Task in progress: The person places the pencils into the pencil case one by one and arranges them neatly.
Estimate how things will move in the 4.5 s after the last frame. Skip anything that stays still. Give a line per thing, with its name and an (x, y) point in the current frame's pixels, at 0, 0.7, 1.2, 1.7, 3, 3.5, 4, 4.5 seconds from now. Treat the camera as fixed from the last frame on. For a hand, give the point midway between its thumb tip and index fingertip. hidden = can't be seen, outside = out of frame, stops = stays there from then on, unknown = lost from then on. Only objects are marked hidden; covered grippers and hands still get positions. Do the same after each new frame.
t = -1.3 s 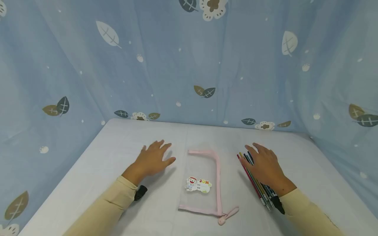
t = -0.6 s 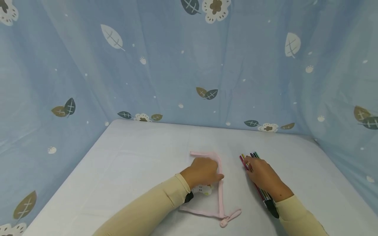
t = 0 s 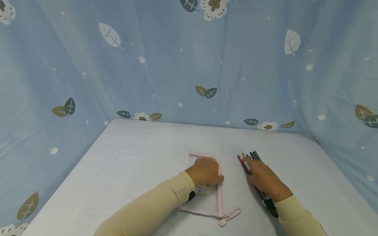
red pencil: (252, 180) (251, 180) (250, 174) (238, 166) (225, 160) (223, 162) (221, 168) (218, 174)
left hand: (216, 180) (208, 178) (205, 181) (203, 182) (208, 177) (211, 176) stops
right hand: (244, 170) (243, 170) (244, 162) (235, 151) (227, 146) (225, 148) (222, 153) (218, 157)

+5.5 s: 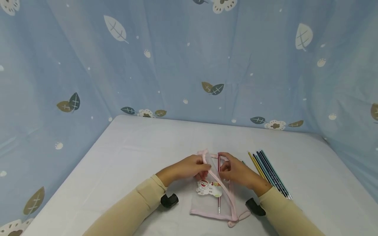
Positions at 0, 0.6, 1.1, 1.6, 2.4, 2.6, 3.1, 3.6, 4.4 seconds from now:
light teal pencil: (258, 182) (258, 182) (258, 182) (258, 182) (258, 182) (258, 182) (258, 182) (257, 181) (256, 173)
right hand: (216, 165) (215, 166) (215, 164) (224, 160) (242, 153) (243, 156) (243, 163) (244, 164) (242, 160)

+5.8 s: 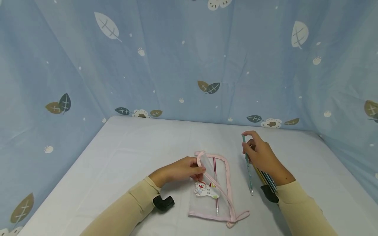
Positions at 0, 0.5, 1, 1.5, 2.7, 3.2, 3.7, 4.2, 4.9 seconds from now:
light teal pencil: (247, 164) (242, 162) (236, 163) (231, 165) (225, 175) (224, 180) (223, 183) stops
right hand: (242, 139) (242, 136) (239, 136) (233, 142) (225, 152) (223, 156) (220, 160) (219, 163) (217, 165)

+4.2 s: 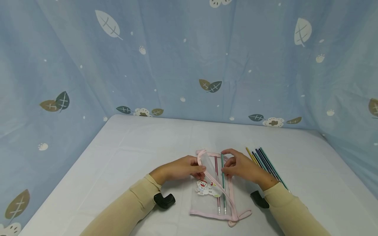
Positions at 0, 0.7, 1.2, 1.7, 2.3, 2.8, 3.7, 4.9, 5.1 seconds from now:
yellow pencil: (262, 172) (262, 172) (262, 172) (262, 172) (262, 172) (262, 172) (261, 172) (254, 171) (253, 170)
right hand: (221, 162) (218, 164) (218, 164) (219, 165) (227, 163) (240, 157) (249, 156) (247, 162) (247, 161)

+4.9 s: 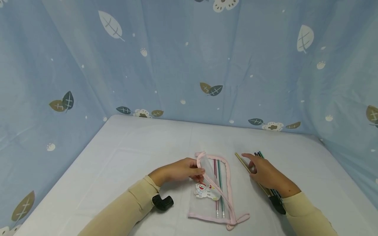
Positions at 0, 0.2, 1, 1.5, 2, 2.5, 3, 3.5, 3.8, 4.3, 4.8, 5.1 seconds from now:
yellow pencil: (253, 176) (252, 174) (249, 165) (247, 163) (243, 164) (237, 168) (233, 172) (230, 175) (229, 178) (228, 183) (227, 185) (226, 185)
right hand: (246, 166) (246, 165) (247, 152) (247, 148) (246, 148) (239, 152) (234, 156) (230, 159) (229, 160) (226, 164) (225, 167) (224, 168)

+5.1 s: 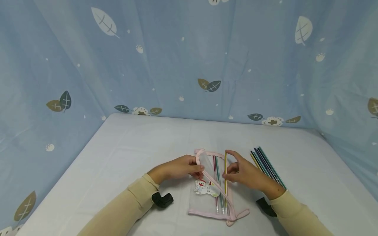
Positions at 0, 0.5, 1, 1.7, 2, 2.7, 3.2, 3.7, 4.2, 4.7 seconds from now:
right hand: (223, 164) (221, 174) (220, 178) (219, 179) (223, 173) (239, 158) (245, 157) (249, 158) (249, 160) (248, 162)

